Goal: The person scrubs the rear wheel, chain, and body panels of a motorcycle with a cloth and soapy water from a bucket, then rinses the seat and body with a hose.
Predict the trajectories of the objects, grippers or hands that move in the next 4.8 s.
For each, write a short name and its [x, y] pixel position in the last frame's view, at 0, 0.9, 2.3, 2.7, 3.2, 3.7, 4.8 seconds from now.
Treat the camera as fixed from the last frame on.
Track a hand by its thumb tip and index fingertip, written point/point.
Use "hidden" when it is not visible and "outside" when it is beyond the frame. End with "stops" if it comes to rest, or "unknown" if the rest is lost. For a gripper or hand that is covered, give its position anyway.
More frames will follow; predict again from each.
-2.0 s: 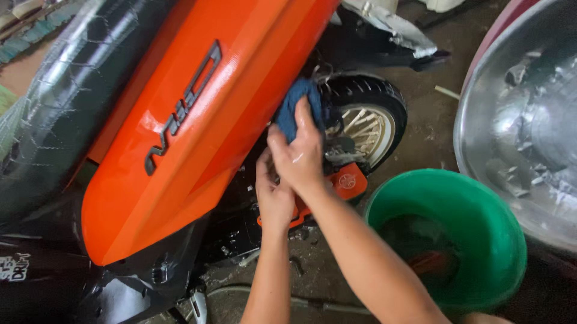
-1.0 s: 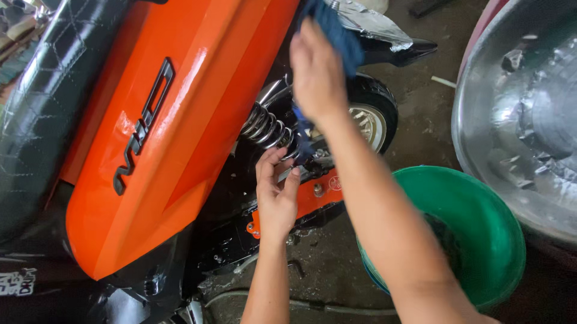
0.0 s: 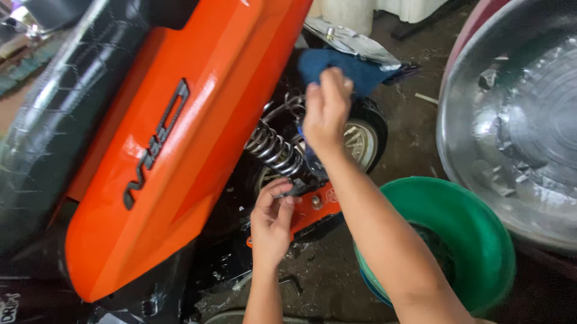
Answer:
blue cloth: [341, 68] [378, 175] [281, 178] [268, 189] [253, 218] [283, 184] [315, 162]
left hand: [289, 196]/[291, 185] [371, 200]/[353, 172] [295, 198]/[287, 180] [265, 197]/[261, 185] [259, 216]/[255, 199] [258, 210]/[256, 198] [276, 209]/[262, 183]
right hand: [313, 87]/[317, 80] [372, 164]/[373, 159] [277, 173]/[265, 158] [267, 189]/[273, 179] [259, 220]/[256, 210] [291, 199]/[283, 191] [323, 165]/[320, 155]

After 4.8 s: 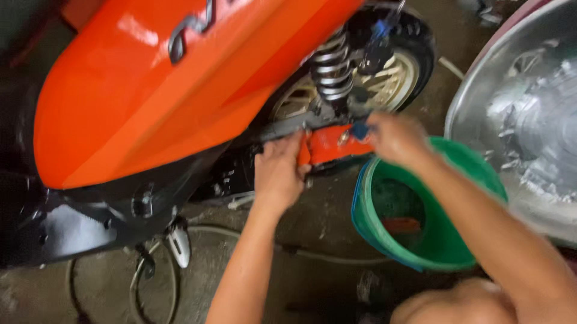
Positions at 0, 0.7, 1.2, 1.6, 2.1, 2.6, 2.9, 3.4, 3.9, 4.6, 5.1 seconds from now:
blue cloth: [361, 131] [448, 197] [467, 223] [491, 220] outside hidden hidden hidden outside hidden outside
green plastic bucket: [429, 204] [461, 214] [557, 230] outside hidden hidden hidden hidden outside outside outside
orange scrub brush: [400, 225] [400, 225] hidden hidden hidden hidden hidden hidden hidden outside outside
left hand: [304, 170]/[300, 133] [415, 217]/[372, 200] [496, 231]/[445, 203] outside unknown
right hand: [371, 139]/[370, 126] [445, 190]/[440, 179] [484, 236]/[473, 221] [545, 267]/[547, 230] outside unknown

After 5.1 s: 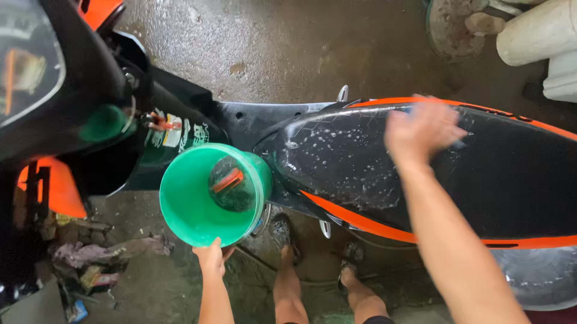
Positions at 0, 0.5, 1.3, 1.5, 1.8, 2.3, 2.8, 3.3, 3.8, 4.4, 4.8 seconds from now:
blue cloth: [431, 128] [424, 151] [415, 184] [548, 131] [429, 208] outside outside outside outside outside [479, 225]
green plastic bucket: [215, 195] [203, 199] [193, 199] [210, 197] [220, 192] stops
orange scrub brush: [227, 180] [218, 180] [211, 183] [227, 184] hidden hidden hidden hidden hidden hidden [261, 207]
left hand: [217, 237]/[204, 233] [210, 235]/[202, 227] [200, 238]/[178, 250] [216, 234]/[187, 241] [350, 201]/[344, 177] [512, 201]/[525, 172] [564, 195]/[576, 165] outside outside [492, 220]/[497, 191] [364, 238]/[361, 221]
right hand: [398, 113]/[416, 97] [413, 117]/[425, 106] [416, 193]/[426, 174] [531, 128]/[550, 123] [427, 215]/[436, 196] [574, 190]/outside outside outside outside outside [505, 218]/[509, 203]

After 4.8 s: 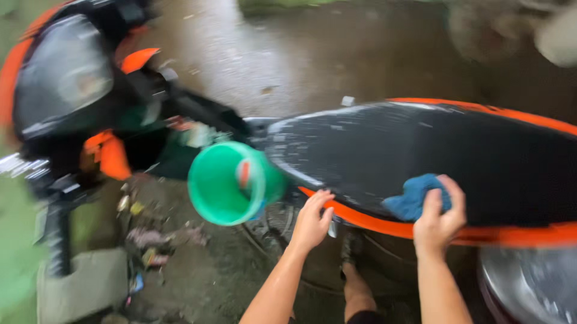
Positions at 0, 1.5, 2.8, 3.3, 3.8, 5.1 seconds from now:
blue cloth: [416, 197] hidden [204, 180] outside [13, 21] [27, 142]
green plastic bucket: [234, 183] [184, 226] [205, 215] [197, 211] [194, 225] [192, 223]
orange scrub brush: [244, 175] hidden [228, 204] [219, 196] [214, 212] [227, 225]
left hand: [329, 209]/[328, 196] [166, 251]/[156, 240] [185, 250]/[177, 245] [178, 258]/[176, 251] [180, 266]/[178, 265] [190, 242]/[193, 242]
right hand: [436, 190]/[443, 178] [229, 227]/[232, 224] [212, 180]/[206, 169] [13, 60]/[16, 55] [22, 31]/[27, 22] [60, 153]/[41, 143]

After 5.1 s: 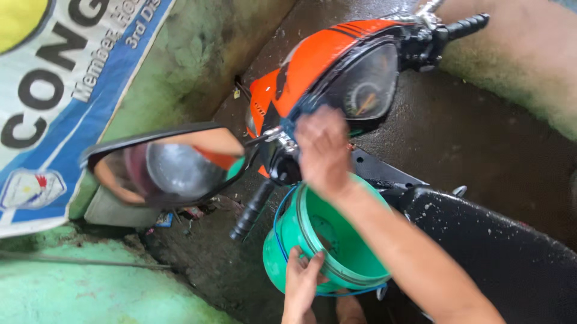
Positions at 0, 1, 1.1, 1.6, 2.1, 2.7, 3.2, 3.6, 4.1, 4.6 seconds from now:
blue cloth: [299, 117] hidden hidden [319, 149] [373, 125] [348, 170] [339, 221] [333, 259] [428, 278] [474, 291]
green plastic bucket: [328, 238] [338, 233] [341, 233] [336, 226] [331, 219] [325, 223] [333, 244] [336, 244] [479, 245] outside
orange scrub brush: [325, 243] hidden hidden hidden [320, 211] [316, 211] [358, 222] [397, 232] [452, 247] [527, 275]
left hand: [319, 254]/[309, 250] [323, 253]/[312, 241] [323, 252]/[312, 242] [313, 245]/[304, 238] [308, 240]/[300, 233] [300, 246]/[292, 239] [312, 275]/[304, 253] [332, 282]/[321, 260] [460, 312]/[455, 264] outside
right hand: [313, 139]/[313, 126] [320, 233]/[319, 230] [320, 233]/[316, 230] [326, 145]/[328, 137] [379, 114]/[381, 107] [344, 167]/[344, 165] [308, 228]/[315, 216] [326, 235]/[328, 224] [441, 252]/[442, 239] [496, 268]/[502, 258]

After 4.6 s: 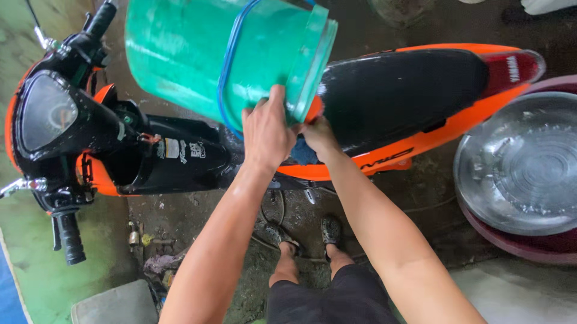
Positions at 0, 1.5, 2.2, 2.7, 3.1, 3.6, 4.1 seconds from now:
blue cloth: [304, 152] [298, 207] [259, 238] [169, 287] [117, 311] [54, 280] [3, 223]
green plastic bucket: [230, 59] [273, 201] [211, 263] [161, 284] [115, 287] [69, 253] [27, 215]
orange scrub brush: [314, 109] [273, 185] [210, 271] [155, 284] [106, 291] [62, 260] [20, 209]
left hand: [301, 129]/[281, 98] [260, 230]/[245, 230] [215, 295]/[204, 299] outside [121, 322]/outside [76, 285]/[70, 289] [33, 256]/[29, 257]
right hand: [292, 126]/[296, 115] [273, 196]/[272, 178] [246, 225]/[246, 224] [169, 283]/[163, 281] [106, 306]/[108, 305] [47, 294]/[56, 287] outside/[4, 222]

